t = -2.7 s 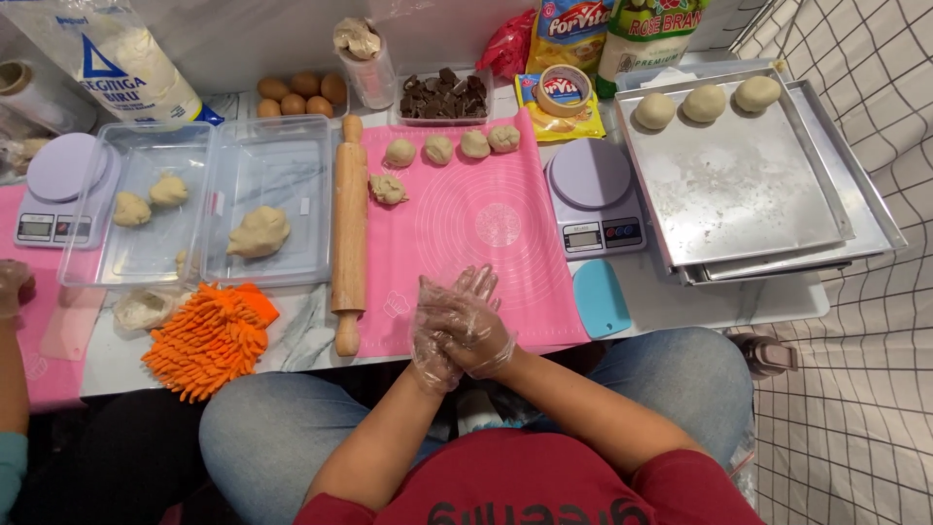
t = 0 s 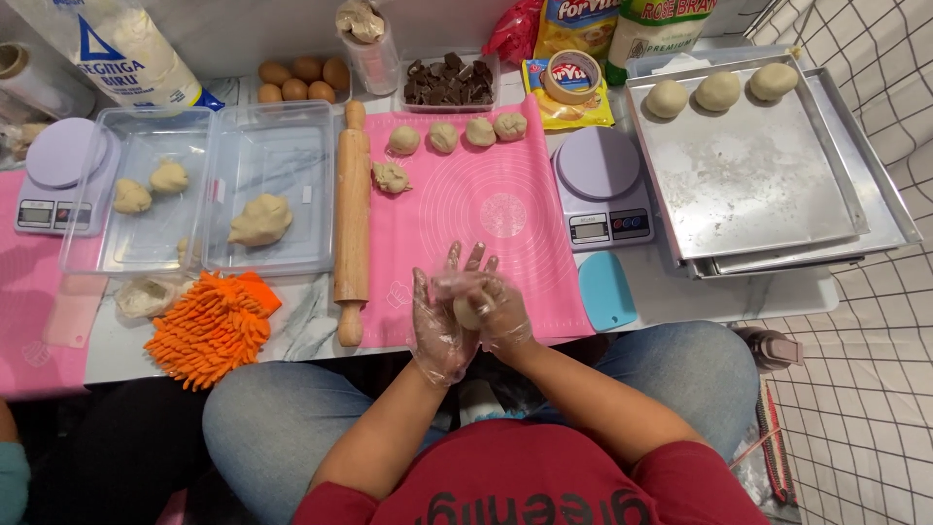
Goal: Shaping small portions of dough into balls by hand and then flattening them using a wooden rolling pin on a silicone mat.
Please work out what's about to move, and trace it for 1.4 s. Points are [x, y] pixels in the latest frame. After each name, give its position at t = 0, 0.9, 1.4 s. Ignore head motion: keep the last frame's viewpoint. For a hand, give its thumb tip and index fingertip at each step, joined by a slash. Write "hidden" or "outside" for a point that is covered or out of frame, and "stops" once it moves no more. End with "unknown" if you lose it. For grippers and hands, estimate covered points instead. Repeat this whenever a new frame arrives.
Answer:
left hand: [432, 261]/[471, 242] [422, 266]/[450, 265] [429, 261]/[466, 252]
right hand: [456, 302]/[455, 289] [473, 282]/[453, 268] [431, 314]/[436, 305]

